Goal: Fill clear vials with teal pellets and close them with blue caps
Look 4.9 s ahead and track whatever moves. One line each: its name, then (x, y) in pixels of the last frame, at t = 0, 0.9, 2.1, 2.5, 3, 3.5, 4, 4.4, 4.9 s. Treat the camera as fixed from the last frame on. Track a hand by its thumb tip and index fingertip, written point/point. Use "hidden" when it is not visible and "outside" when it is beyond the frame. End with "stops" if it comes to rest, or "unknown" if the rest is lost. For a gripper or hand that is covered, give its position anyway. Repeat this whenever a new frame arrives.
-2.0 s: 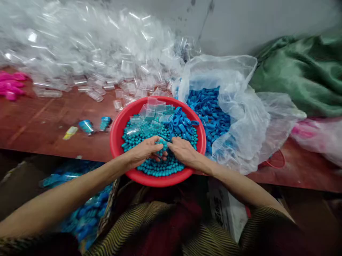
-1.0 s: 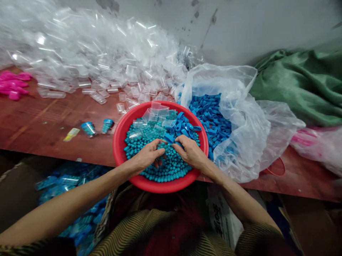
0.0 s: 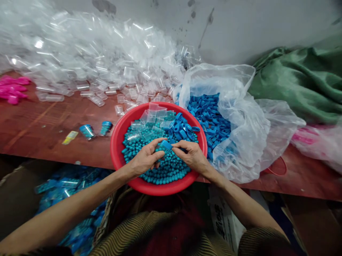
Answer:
clear plastic vial: (162, 150) (160, 150) (164, 154) (121, 142) (93, 126) stops
blue cap: (166, 145) (164, 147) (167, 149) (123, 134) (91, 131) stops
left hand: (166, 152)/(167, 139) (165, 151)/(166, 143) (169, 152)/(170, 146) (129, 140)/(128, 133) (129, 138)/(132, 133) (147, 142)/(153, 142) (136, 137)/(142, 129) (139, 136)/(139, 130) (149, 148)/(149, 139)
right hand: (173, 150)/(168, 149) (171, 153)/(168, 155) (158, 167)/(167, 141) (162, 163)/(161, 141) (157, 134)/(154, 130) (168, 155)/(164, 155) (147, 157)/(149, 146) (156, 166)/(153, 157) (143, 156)/(148, 146)

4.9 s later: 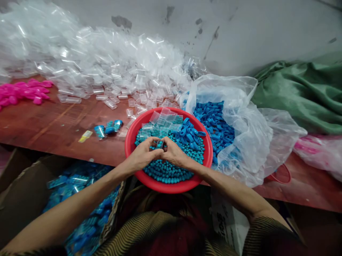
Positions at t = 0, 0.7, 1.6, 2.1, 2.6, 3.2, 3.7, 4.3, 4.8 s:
clear plastic vial: (158, 145) (161, 150) (166, 152) (168, 151) (165, 152) (168, 150) (168, 153) (130, 142) hidden
blue cap: hidden (180, 138) (169, 147) (171, 146) (167, 147) (171, 145) (170, 147) (133, 133) hidden
left hand: (161, 148)/(161, 140) (169, 148)/(165, 147) (171, 152)/(167, 148) (172, 153)/(171, 144) (171, 151)/(170, 143) (174, 152)/(173, 141) (177, 150)/(175, 144) (136, 138)/(135, 129) (130, 133)/(130, 125)
right hand: (154, 155)/(159, 146) (179, 143)/(182, 141) (173, 150)/(167, 146) (175, 149)/(168, 145) (173, 153)/(165, 148) (175, 148)/(170, 138) (162, 165)/(167, 139) (160, 159)/(159, 138) (146, 137)/(142, 136)

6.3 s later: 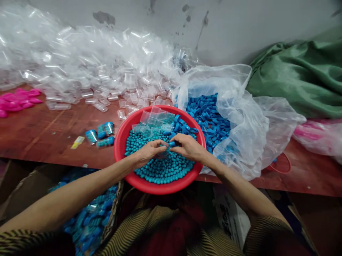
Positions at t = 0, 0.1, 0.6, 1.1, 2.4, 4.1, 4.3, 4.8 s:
clear plastic vial: (165, 147) (159, 149) (169, 145) (165, 147) (162, 152) (130, 141) (104, 137) (103, 142)
blue cap: (172, 144) (175, 141) (185, 133) (170, 141) (165, 147) (133, 135) (105, 131) (109, 138)
left hand: (168, 148)/(167, 148) (167, 150)/(164, 151) (177, 143)/(175, 143) (173, 149)/(170, 146) (169, 151)/(168, 144) (137, 138)/(136, 131) (109, 133)/(107, 125) (152, 137)/(149, 127)
right hand: (172, 149)/(171, 144) (172, 146)/(172, 142) (183, 138)/(179, 132) (174, 144)/(169, 139) (170, 151)/(164, 150) (164, 160)/(162, 142) (164, 150)/(161, 144) (154, 137)/(151, 133)

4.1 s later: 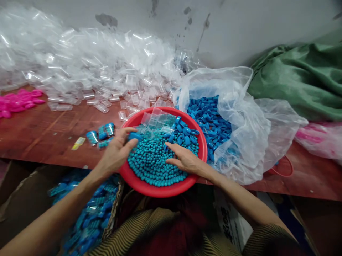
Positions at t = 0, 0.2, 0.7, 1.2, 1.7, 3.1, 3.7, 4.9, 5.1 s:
clear plastic vial: (132, 143) (106, 138) (105, 143) stops
blue cap: (135, 137) (107, 132) (111, 139) stops
clear plastic vial: hidden hidden (150, 135) (153, 149) (168, 147) (153, 151) (151, 152) (164, 149) (165, 148)
left hand: (139, 140)/(138, 133) (111, 134)/(109, 126) (153, 138)/(151, 129) (157, 154)/(155, 153) (178, 149)/(172, 147) (160, 148)/(157, 148) (156, 148)/(155, 146) (170, 149)/(168, 138) (172, 149)/(170, 138)
right hand: (166, 163)/(163, 144) (166, 152)/(163, 146) (155, 139)/(153, 135) (163, 147)/(160, 142) (183, 140)/(180, 137) (173, 153)/(173, 154) (169, 144)/(164, 140) (174, 148)/(167, 144) (175, 148)/(168, 145)

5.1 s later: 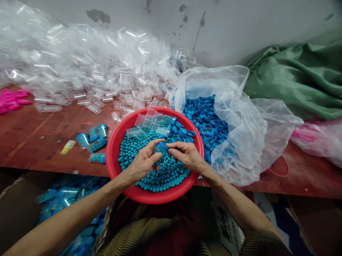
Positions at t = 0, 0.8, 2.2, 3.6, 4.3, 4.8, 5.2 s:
clear plastic vial: (159, 151) (160, 154) (160, 151) (104, 147) (95, 146) stops
blue cap: (163, 146) (164, 150) (162, 145) (107, 140) (102, 142) stops
clear plastic vial: hidden hidden hidden hidden (143, 145) (163, 150) (159, 150)
left hand: (166, 152)/(165, 140) (167, 157)/(168, 143) (166, 150)/(165, 141) (108, 145)/(108, 136) (147, 146)/(147, 143) (169, 153)/(166, 149) (166, 149)/(162, 145)
right hand: (170, 151)/(163, 148) (169, 154)/(164, 154) (153, 168)/(161, 134) (146, 151)/(145, 138) (149, 147)/(143, 140) (180, 144)/(177, 138) (174, 149)/(177, 145)

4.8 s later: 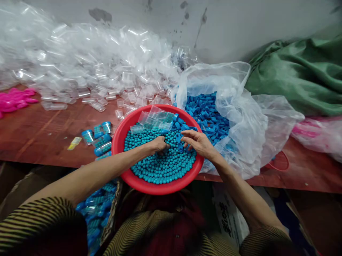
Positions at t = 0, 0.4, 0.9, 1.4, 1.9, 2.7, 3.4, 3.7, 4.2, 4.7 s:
clear plastic vial: (165, 146) (161, 146) (157, 150) (152, 149) (151, 149) (157, 149) (158, 148) (157, 147) (161, 150) (159, 151)
blue cap: hidden hidden (170, 140) (162, 147) (161, 142) (160, 144) (161, 144) (161, 142) (163, 145) (159, 145)
left hand: (171, 149)/(168, 144) (169, 144)/(165, 141) (164, 147)/(162, 147) (156, 145)/(154, 143) (158, 145)/(156, 142) (163, 149)/(162, 143) (164, 144)/(162, 139) (163, 145)/(161, 138) (168, 151)/(168, 141) (168, 149)/(165, 144)
right hand: (182, 139)/(179, 134) (176, 144)/(179, 141) (173, 143)/(173, 143) (164, 149)/(165, 149) (165, 145)/(160, 138) (165, 147)/(159, 144) (168, 149)/(162, 149) (166, 140)/(166, 123) (155, 165)/(160, 131) (155, 164)/(156, 137)

